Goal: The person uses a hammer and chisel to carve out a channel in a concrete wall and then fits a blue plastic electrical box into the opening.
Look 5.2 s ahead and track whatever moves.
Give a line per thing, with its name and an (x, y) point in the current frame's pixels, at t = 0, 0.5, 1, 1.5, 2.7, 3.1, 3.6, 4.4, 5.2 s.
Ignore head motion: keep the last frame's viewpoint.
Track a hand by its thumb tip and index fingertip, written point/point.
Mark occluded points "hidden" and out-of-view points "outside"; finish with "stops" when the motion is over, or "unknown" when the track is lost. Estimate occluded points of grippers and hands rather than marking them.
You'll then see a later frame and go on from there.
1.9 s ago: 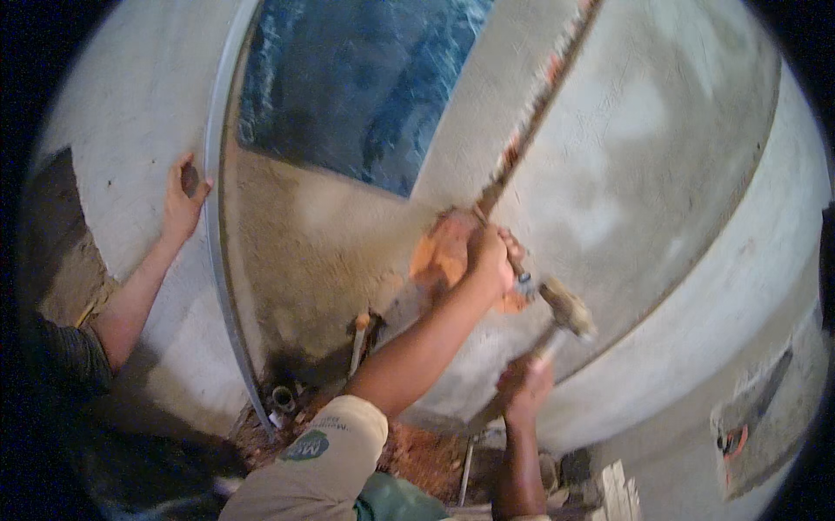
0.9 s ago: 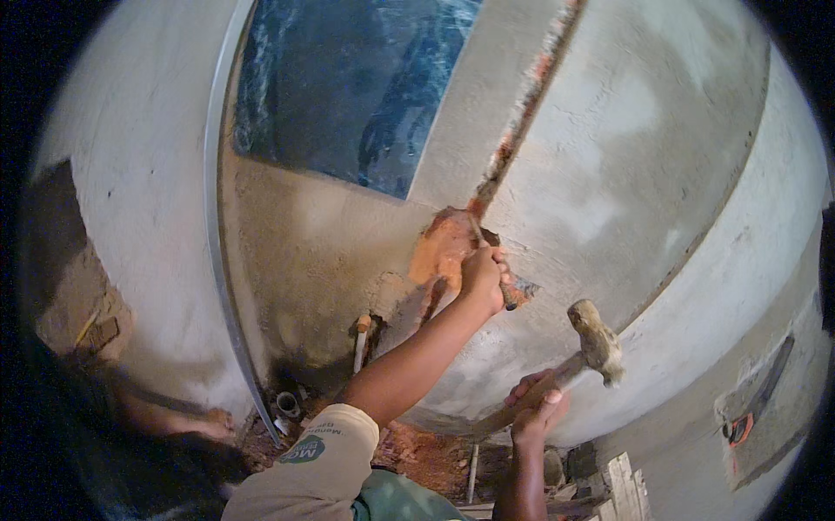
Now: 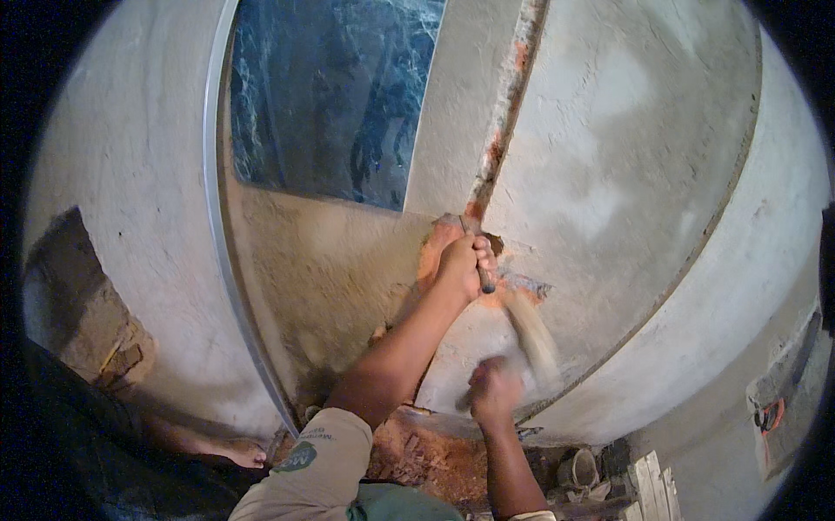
hammer with wooden handle: (517, 367) (601, 397) (571, 338) (650, 353) (585, 417) (527, 343) (560, 376) (602, 399) (496, 358)
metal chisel: (479, 258) (495, 256) (511, 237) (523, 219) (488, 262) (507, 238) (512, 250) (489, 248) (499, 251)
left hand: (467, 234)/(473, 245) (485, 230)/(494, 238) (499, 216)/(502, 225) (502, 205)/(511, 213) (486, 243)/(495, 252) (503, 213)/(505, 222) (500, 224)/(502, 234) (483, 229)/(495, 234) (498, 226)/(503, 238)
right hand: (489, 370)/(488, 366) (593, 429)/(573, 387) (576, 355)/(557, 348) (653, 381)/(623, 332) (560, 455)/(564, 400) (528, 372)/(521, 368) (557, 382)/(543, 376) (600, 431)/(586, 383) (488, 379)/(486, 377)

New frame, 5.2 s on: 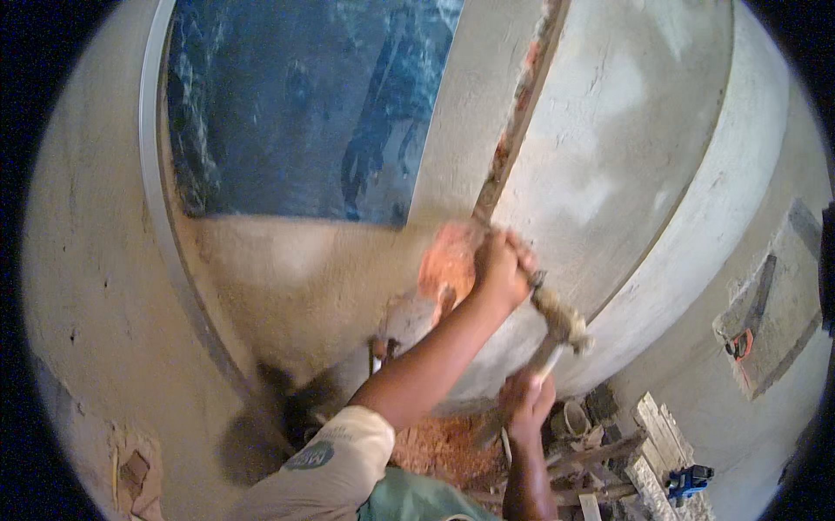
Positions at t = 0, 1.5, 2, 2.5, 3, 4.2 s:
hammer with wooden handle: (543, 359) (471, 370) (503, 390) (492, 349) (502, 361) (499, 405)
metal chisel: (514, 254) (459, 257) (473, 274) (460, 238) (455, 236) hidden
left hand: (508, 229)/(518, 242) (477, 232)/(487, 242) (485, 251)/(490, 260) (469, 211)/(471, 219) (469, 213)/(473, 223) (520, 378)/(515, 362)
right hand: (548, 382)/(531, 376) (445, 381)/(464, 370) (485, 402)/(482, 393) (478, 378)/(484, 361) (493, 385)/(503, 352) (544, 436)/(556, 430)

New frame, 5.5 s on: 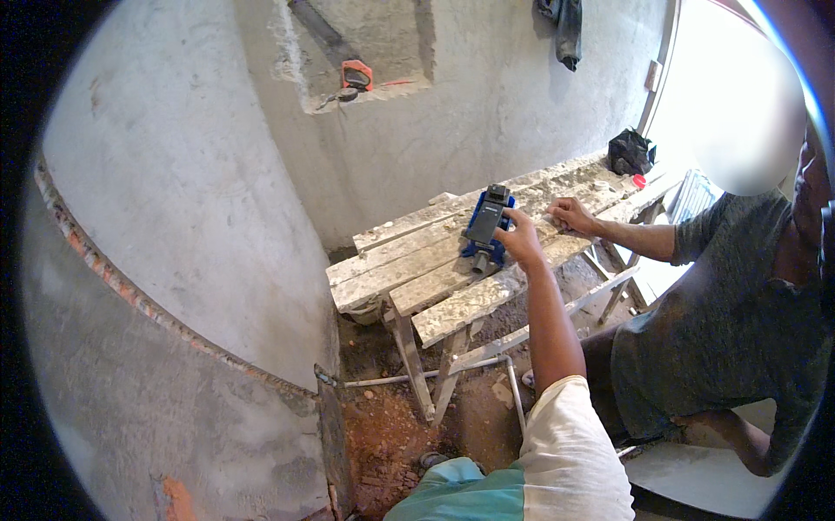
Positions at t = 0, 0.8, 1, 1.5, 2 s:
right hand: (494, 233)/(500, 210) (531, 191)/(541, 181) (450, 331)/(453, 316) outside outside

